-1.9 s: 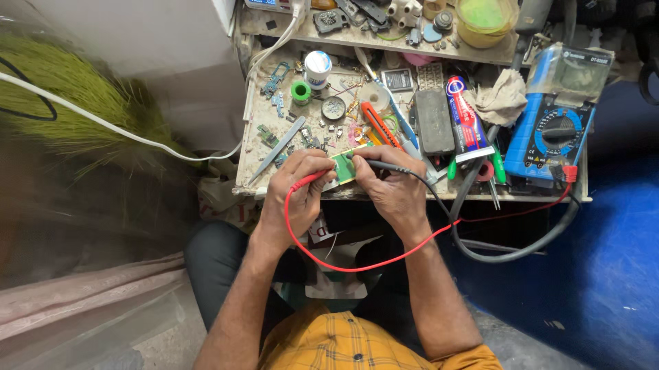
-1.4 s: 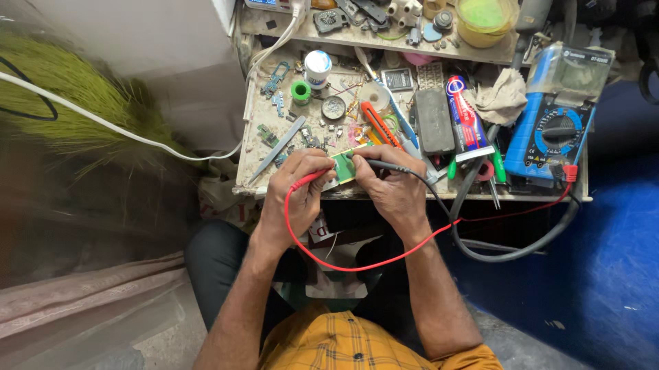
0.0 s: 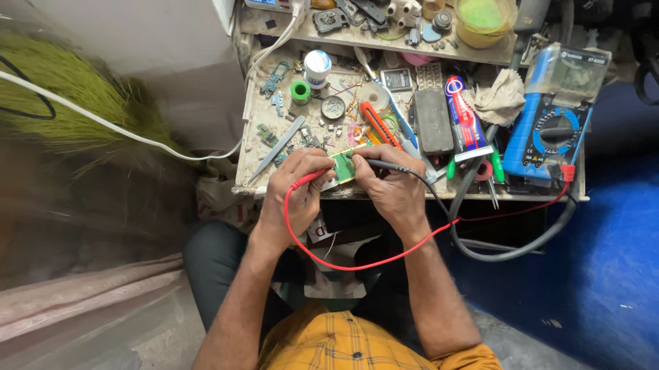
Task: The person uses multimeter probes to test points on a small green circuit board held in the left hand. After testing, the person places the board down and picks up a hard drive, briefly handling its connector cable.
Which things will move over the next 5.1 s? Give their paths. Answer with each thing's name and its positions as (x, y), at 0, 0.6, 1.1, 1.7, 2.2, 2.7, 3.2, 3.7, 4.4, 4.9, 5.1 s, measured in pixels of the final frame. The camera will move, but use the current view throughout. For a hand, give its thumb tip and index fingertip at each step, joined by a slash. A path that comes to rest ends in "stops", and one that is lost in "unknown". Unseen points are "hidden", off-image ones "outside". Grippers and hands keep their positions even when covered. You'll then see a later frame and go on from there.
green circuit board: (344, 168) (343, 168) (343, 168) (348, 180) (350, 182) (347, 175) (345, 168) stops
left hand: (333, 173)/(329, 162) (333, 172)/(328, 161) (333, 171)/(328, 163) (337, 180)/(332, 176) (339, 180)/(334, 177) (336, 175)/(332, 168) (334, 172)/(329, 163) stops

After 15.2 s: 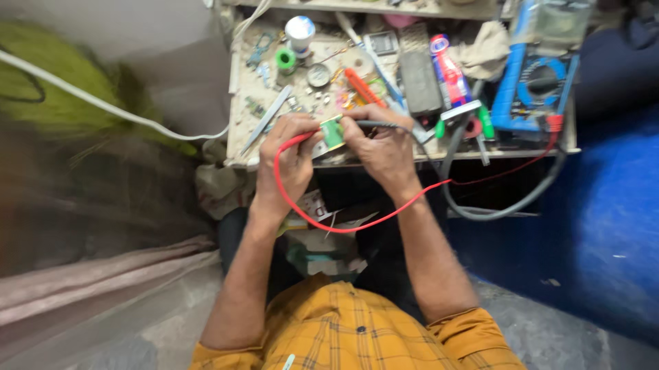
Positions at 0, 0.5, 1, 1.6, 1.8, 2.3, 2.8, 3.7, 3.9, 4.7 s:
green circuit board: (331, 135) (331, 132) (330, 132) (331, 131) (331, 132) (331, 132) (333, 136) (333, 136) (343, 127) (337, 149)
red multimeter probe: (297, 140) (296, 137) (294, 137) (295, 137) (295, 139) (295, 138) (286, 137) (440, 268) (445, 266) (445, 275)
black multimeter probe: (375, 124) (373, 122) (372, 122) (372, 121) (372, 122) (372, 122) (385, 120) (460, 251) (463, 248) (452, 268)
left hand: (321, 132)/(315, 124) (320, 132)/(314, 124) (319, 131)/(313, 122) (320, 132)/(314, 124) (320, 131)/(314, 123) (320, 132)/(314, 124) (314, 127)/(308, 119) (363, 194)/(353, 175) (345, 166)/(341, 132) (337, 171)/(337, 135)
right hand: (344, 118)/(344, 116) (343, 118)/(343, 116) (343, 118)/(344, 115) (343, 118)/(344, 116) (343, 118)/(344, 116) (343, 117)/(344, 117) (351, 111)/(349, 103) (446, 241)/(444, 234) (445, 240)/(451, 238) (431, 260)/(450, 277)

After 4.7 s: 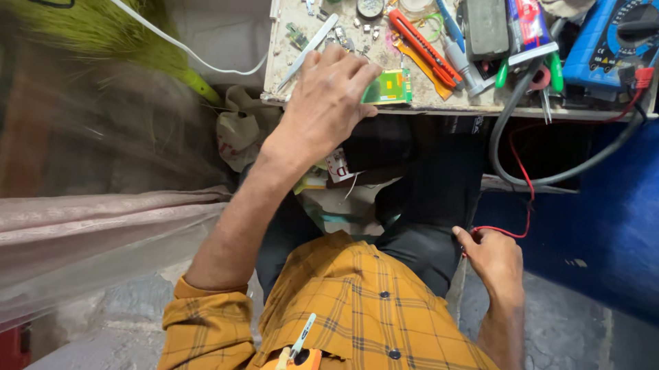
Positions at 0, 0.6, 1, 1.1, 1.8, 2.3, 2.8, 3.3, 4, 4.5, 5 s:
green circuit board: (375, 87) (335, 146) hidden hidden hidden hidden hidden hidden hidden hidden hidden
left hand: (372, 114)/(379, 68) (336, 172)/(326, 128) (349, 203)/(348, 195) (353, 205)/(350, 201) (324, 198)/(323, 196) (308, 202)/(306, 200) (324, 170)/(318, 169) (323, 108)/(315, 105) (332, 118)/(329, 108) (338, 131)/(327, 109) (330, 125)/(324, 101)
right hand: (455, 228)/(472, 248) (462, 228)/(469, 251) (461, 227)/(466, 248) (464, 226)/(463, 247) (463, 227)/(463, 242) (469, 202)/(487, 197) (347, 199)/(354, 186) (385, 202)/(387, 189) (364, 188)/(372, 179) (305, 140)/(317, 128) (319, 126)/(331, 116)

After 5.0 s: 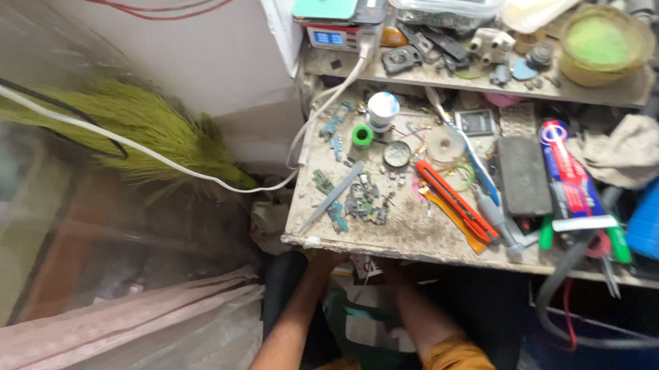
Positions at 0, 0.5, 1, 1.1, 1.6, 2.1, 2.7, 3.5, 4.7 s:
green circuit board: hidden hidden hidden hidden hidden (336, 274) (327, 266) (334, 342) (336, 341)
white connector cable: hidden hidden hidden hidden hidden hidden (425, 309) (381, 350) (378, 344)
left hand: (368, 239)/(362, 215) (351, 230)/(343, 208) (328, 211)/(327, 198) (317, 211)/(322, 199) (298, 238)/(313, 230) (333, 251)/(337, 234) (329, 243)/(334, 239) (312, 315)/(352, 307) (311, 326)/(347, 303)
right hand: (357, 238)/(369, 226) (384, 216)/(396, 208) (388, 206)/(400, 198) (390, 208)/(402, 200) (395, 219)/(406, 211) (360, 261)/(356, 259) outside outside (371, 346)/(368, 344)

